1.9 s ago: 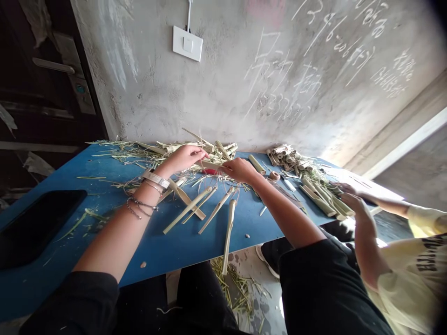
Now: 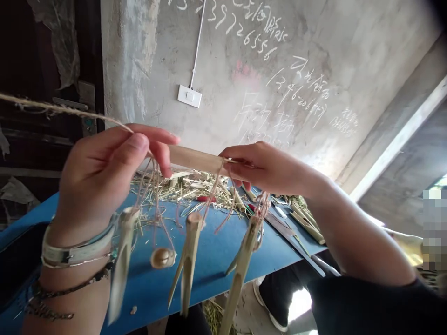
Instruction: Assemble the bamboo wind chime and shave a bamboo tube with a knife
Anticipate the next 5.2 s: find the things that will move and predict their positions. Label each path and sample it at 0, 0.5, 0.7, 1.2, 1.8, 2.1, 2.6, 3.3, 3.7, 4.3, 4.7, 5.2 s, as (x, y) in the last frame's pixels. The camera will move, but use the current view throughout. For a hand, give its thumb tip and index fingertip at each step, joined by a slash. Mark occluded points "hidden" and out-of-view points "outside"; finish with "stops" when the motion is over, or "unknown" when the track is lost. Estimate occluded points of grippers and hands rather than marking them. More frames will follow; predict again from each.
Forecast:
bamboo wind chime with twine: (194, 223) (201, 234) (201, 233) (230, 199) (194, 295) (191, 250) (218, 239) stops
left hand: (149, 135)/(180, 141) (209, 198)/(209, 205) (210, 197)/(211, 203) (226, 178)/(227, 184) (177, 212)/(191, 214) (195, 206)/(194, 213) (215, 201)/(213, 207) (218, 198)/(219, 201) (218, 202)/(218, 201) (222, 203)/(222, 206) (218, 203)/(218, 206) (220, 208)/(216, 211)
right hand: (225, 164)/(218, 173) (207, 216)/(207, 220) (211, 207)/(207, 209) (241, 175)/(234, 175) (231, 198)/(232, 206) (207, 212)/(211, 222) (220, 211)/(220, 218) (223, 213)/(217, 212) (220, 208)/(218, 210) (217, 207)/(217, 211) stops

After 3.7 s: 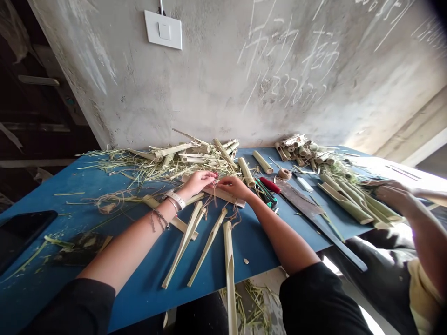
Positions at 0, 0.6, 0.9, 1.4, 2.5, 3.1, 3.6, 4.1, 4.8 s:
left hand: (215, 179)/(216, 178) (219, 180)/(221, 183) (215, 180)/(217, 184) stops
right hand: (218, 187)/(216, 189) (216, 185)/(216, 190) (214, 188)/(216, 191) (213, 188)/(217, 188) (214, 186)/(211, 184) (214, 187)/(210, 181) (213, 186)/(211, 179) (212, 189)/(213, 182) (215, 181)/(216, 186)

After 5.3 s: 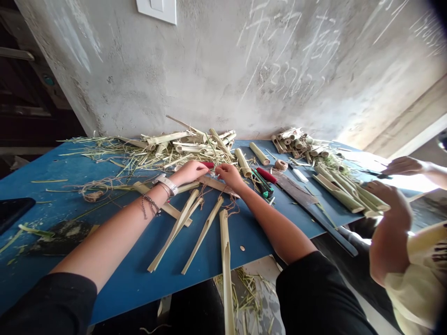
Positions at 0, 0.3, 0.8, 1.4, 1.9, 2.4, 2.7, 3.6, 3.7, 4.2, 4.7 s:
right hand: (216, 168)/(216, 174) (214, 170)/(213, 175) (212, 173)/(209, 178) (212, 175)/(206, 175) (212, 173)/(204, 169) (213, 172)/(207, 174) (208, 175)/(207, 171) (208, 173)/(208, 174) (209, 172)/(209, 173) (209, 168)/(210, 171) (211, 175)/(213, 179)

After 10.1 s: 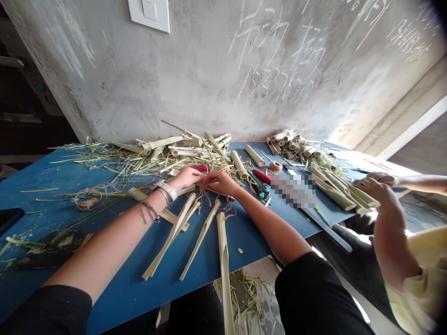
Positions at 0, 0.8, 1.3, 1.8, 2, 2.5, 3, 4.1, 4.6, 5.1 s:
right hand: (205, 185)/(203, 185) (203, 183)/(200, 182) (201, 182)/(201, 182) (203, 178)/(200, 180) (206, 175)/(205, 180) (209, 172)/(209, 178) (209, 178)/(207, 179) (208, 177)/(208, 179) (207, 176)/(209, 174) (206, 176)/(204, 175)

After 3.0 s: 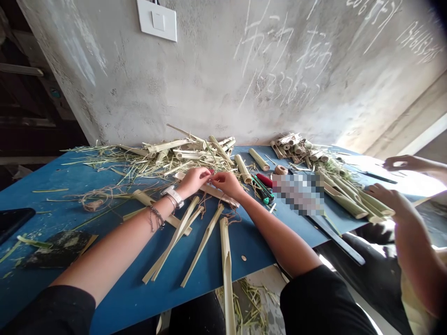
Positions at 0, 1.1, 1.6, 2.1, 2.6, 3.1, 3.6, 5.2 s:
left hand: (211, 176)/(211, 177) (212, 180)/(210, 181) (212, 178)/(212, 179) (210, 176)/(212, 180) (210, 176)/(214, 179) (206, 174)/(205, 177) (207, 174)/(199, 181) (216, 182)/(210, 187)
right hand: (212, 181)/(211, 183) (211, 181)/(212, 183) (211, 179)/(212, 178) (210, 180)/(208, 179) (214, 171)/(214, 176) (213, 176)/(215, 186) (225, 162)/(224, 175) (233, 157)/(229, 169)

